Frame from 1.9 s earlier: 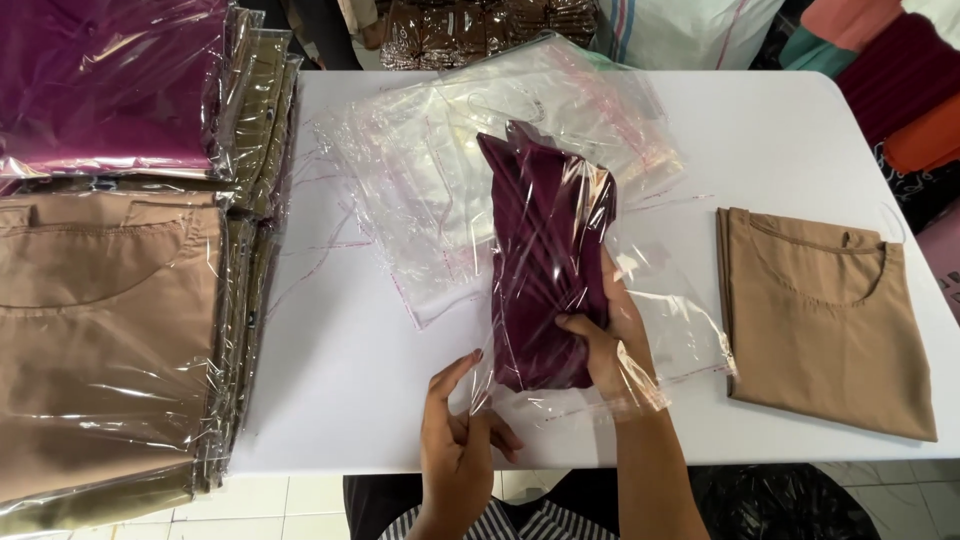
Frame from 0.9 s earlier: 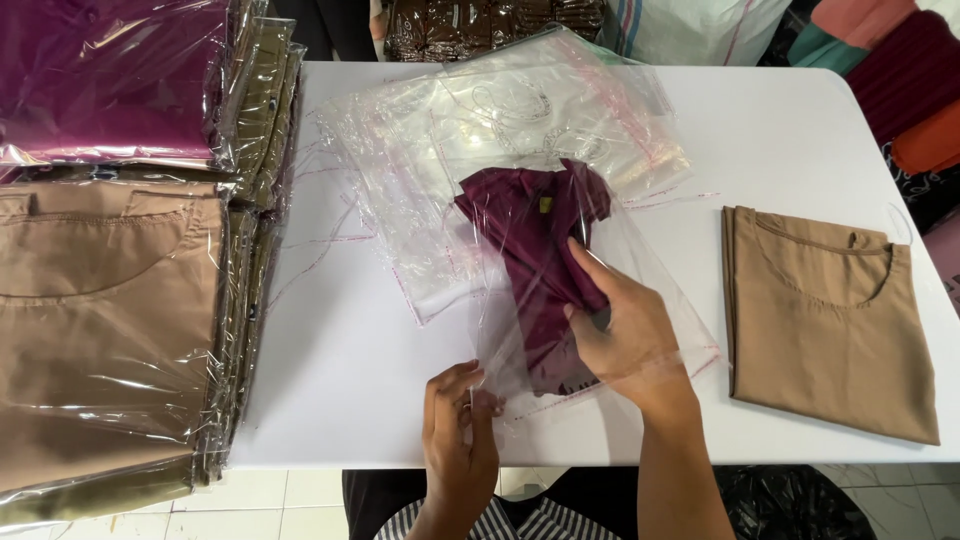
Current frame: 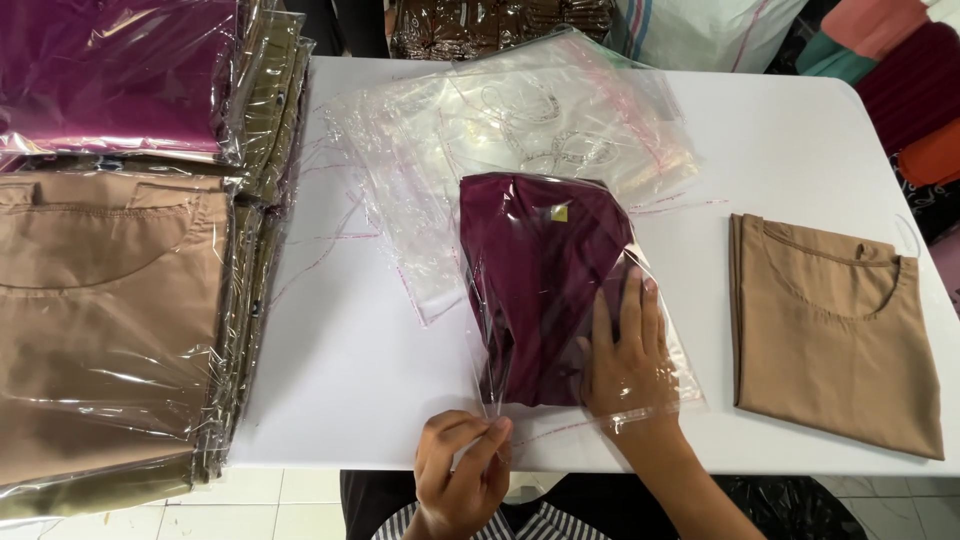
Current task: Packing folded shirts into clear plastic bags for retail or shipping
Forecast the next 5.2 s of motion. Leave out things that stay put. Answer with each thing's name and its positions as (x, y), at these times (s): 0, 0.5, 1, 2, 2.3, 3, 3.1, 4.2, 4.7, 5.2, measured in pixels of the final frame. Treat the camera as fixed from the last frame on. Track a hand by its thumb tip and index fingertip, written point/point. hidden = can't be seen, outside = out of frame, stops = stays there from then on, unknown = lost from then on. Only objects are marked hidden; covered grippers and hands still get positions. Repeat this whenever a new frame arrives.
folded maroon shirt: (543, 288) (542, 290) (551, 291) (552, 291) (553, 292) (555, 287) (554, 291) (547, 313) stops
clear plastic bag: (567, 303) (560, 299) (551, 303) (554, 303) (556, 303) (560, 300) (557, 306) (546, 324) (533, 320) (538, 321)
left hand: (502, 424)/(502, 419) (504, 433)/(503, 425) (488, 440)/(492, 426) (466, 200)/(438, 178) (470, 202)/(440, 175) (484, 197)/(458, 173) (483, 198)/(458, 172) (482, 204)/(464, 171) (486, 169)/(470, 163) (485, 173)/(478, 160)
right hand: (580, 341)/(600, 290) (555, 320)/(597, 268) (485, 315)/(477, 267) (520, 247)/(577, 206) (514, 250)/(574, 192) (523, 241)/(572, 183) (529, 251)/(569, 194) (513, 385)/(545, 312) (601, 393)/(604, 408) (631, 227)/(640, 226)

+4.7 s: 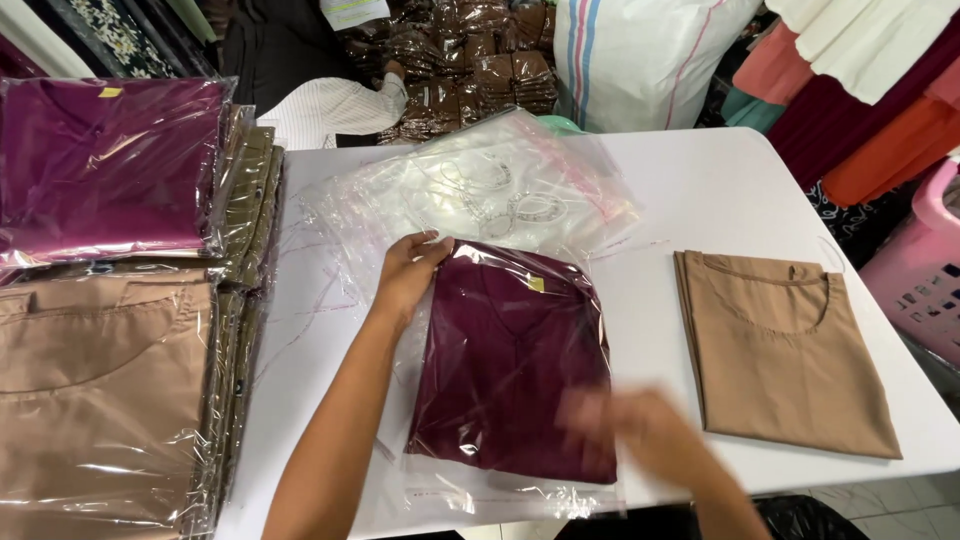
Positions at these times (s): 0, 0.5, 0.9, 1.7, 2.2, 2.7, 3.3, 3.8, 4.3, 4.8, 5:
clear plastic bag: (510, 372) (515, 373) (516, 369) (519, 368) (525, 365) (525, 357) (526, 351) (518, 349) (515, 347) (517, 349) (520, 352)
left hand: (451, 238)/(437, 233) (451, 241)/(445, 230) (466, 233)/(450, 231) (475, 237)/(443, 211) (495, 395)/(492, 375) (575, 471)/(586, 432) (609, 330)/(601, 289) (619, 336)/(612, 289) (615, 344)/(616, 289) (616, 342)/(605, 296) (616, 367)/(593, 316)
right hand: (582, 436)/(586, 451) (588, 277)/(597, 274) (599, 278)/(605, 275) (593, 296)/(617, 277) (588, 488)/(592, 454) (611, 449)/(611, 443) (598, 451)/(595, 450) (636, 334)/(631, 328) (617, 275)/(613, 282) (615, 275)/(614, 276) (619, 275)/(619, 275)

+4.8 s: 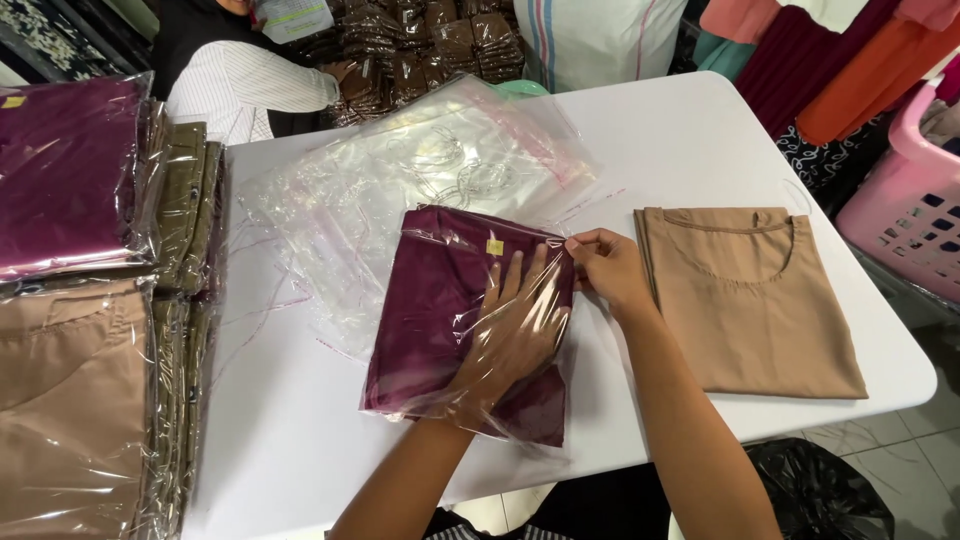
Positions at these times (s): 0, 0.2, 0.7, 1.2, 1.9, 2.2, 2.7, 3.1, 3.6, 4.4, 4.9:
folded maroon shirt: (473, 322) (476, 322) (482, 321) (480, 324) (483, 336) (488, 364) (489, 337) (493, 350) stops
clear plastic bag: (473, 327) (476, 330) (482, 332) (480, 338) (485, 352) (489, 376) (491, 350) (494, 365) stops
left hand: (567, 310)/(555, 264) (568, 336)/(544, 286) (494, 526)/(502, 485) (396, 329)/(390, 314) (390, 358)/(382, 349) (395, 385)/(397, 379) (386, 360)/(390, 348) (385, 382)/(384, 354) (498, 325)/(474, 270) (468, 272)/(445, 238) (495, 283)/(473, 237)
right hand: (568, 242)/(569, 243) (573, 241)/(574, 241) (559, 244)/(577, 237) (569, 342)/(578, 329) (588, 368)/(584, 357) (601, 385)/(585, 378) (601, 355)/(591, 338) (610, 388)/(601, 353) (518, 338)/(529, 288) (564, 261)/(589, 245) (506, 294)/(510, 253)

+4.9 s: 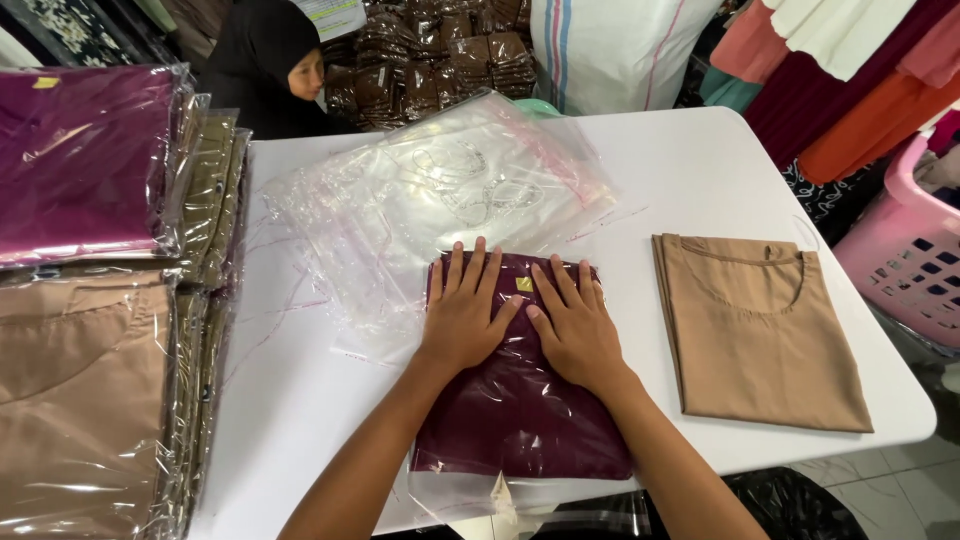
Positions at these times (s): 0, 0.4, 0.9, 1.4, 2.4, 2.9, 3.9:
clear plastic bag: (521, 378) (519, 379) (521, 379) (527, 365) (520, 378) (519, 373) (506, 364)
left hand: (522, 299)/(499, 251) (453, 328)/(419, 313) (449, 360)/(438, 345) (523, 332)/(526, 316) (467, 312)/(437, 284) (457, 278)/(435, 251) (543, 359)/(505, 315)
right hand: (531, 310)/(535, 270) (593, 340)/(618, 308) (576, 372)/(596, 333) (591, 343)/(567, 300) (644, 329)/(597, 334) (572, 363)/(582, 324) (518, 429)/(520, 422)

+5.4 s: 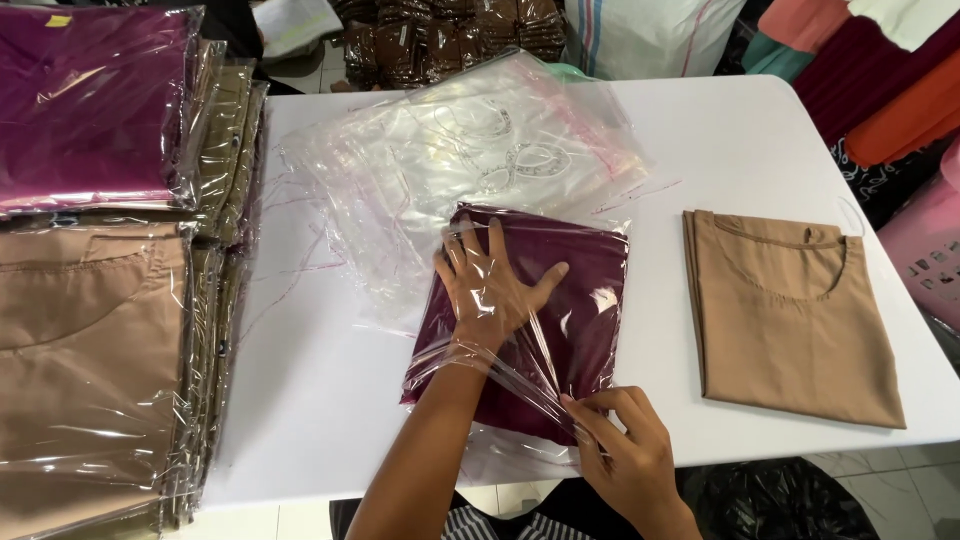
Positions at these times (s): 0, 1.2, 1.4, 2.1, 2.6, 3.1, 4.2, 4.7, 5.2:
folded maroon shirt: (522, 318) (522, 319) (521, 320) (508, 355) (513, 360) (522, 362) (559, 369) (538, 395) (532, 392)
clear plastic bag: (522, 330) (521, 331) (521, 332) (508, 366) (513, 372) (516, 368) (556, 363) (538, 392) (532, 386)
left hand: (565, 265)/(488, 215) (566, 267)/(498, 215) (553, 266)/(487, 207) (547, 406)/(519, 323) (410, 385)/(407, 374) (464, 293)/(469, 277) (442, 322)/(423, 304) (444, 270)/(438, 267) (430, 258)/(423, 255)
right hand: (588, 414)/(566, 394) (575, 422)/(554, 397) (564, 427)/(552, 398) (571, 313)/(563, 273) (565, 278)/(558, 240) (620, 343)/(635, 302) (606, 320)/(612, 297) (603, 278)/(612, 277) (612, 261)/(612, 262)

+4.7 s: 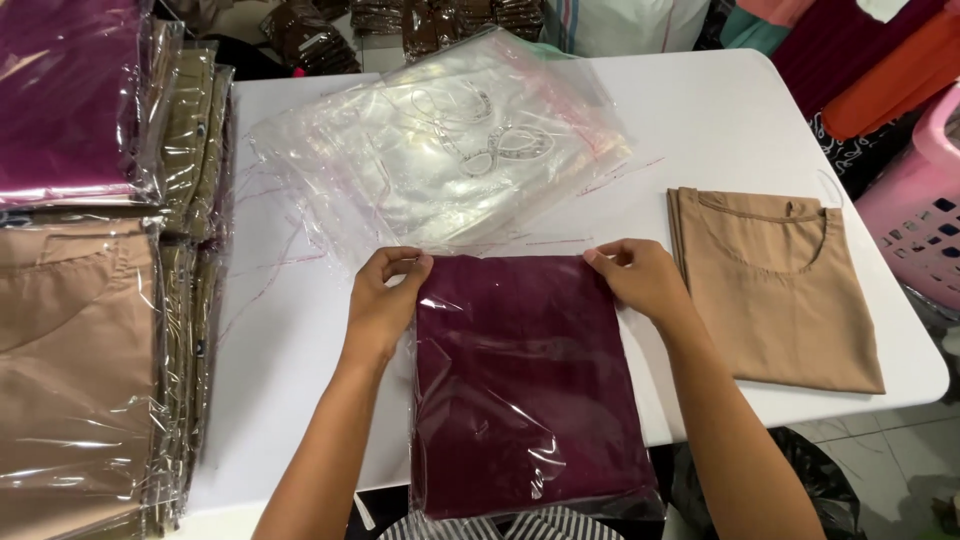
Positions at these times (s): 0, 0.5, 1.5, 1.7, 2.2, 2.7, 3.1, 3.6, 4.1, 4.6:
left hand: (427, 257)/(421, 254) (413, 245)/(405, 242) (502, 239)/(504, 234) (587, 247)/(585, 245) (604, 241)/(595, 242) (612, 233)/(597, 232) (588, 210)/(582, 210) (549, 219)/(556, 214) (504, 214)/(504, 213) (452, 231)/(449, 233)
right hand: (589, 259)/(598, 257) (597, 241)/(597, 242) (603, 244)/(597, 243) (607, 244)/(598, 244) (609, 245)/(600, 240) (612, 244)/(603, 242) (608, 243)/(601, 240) stops

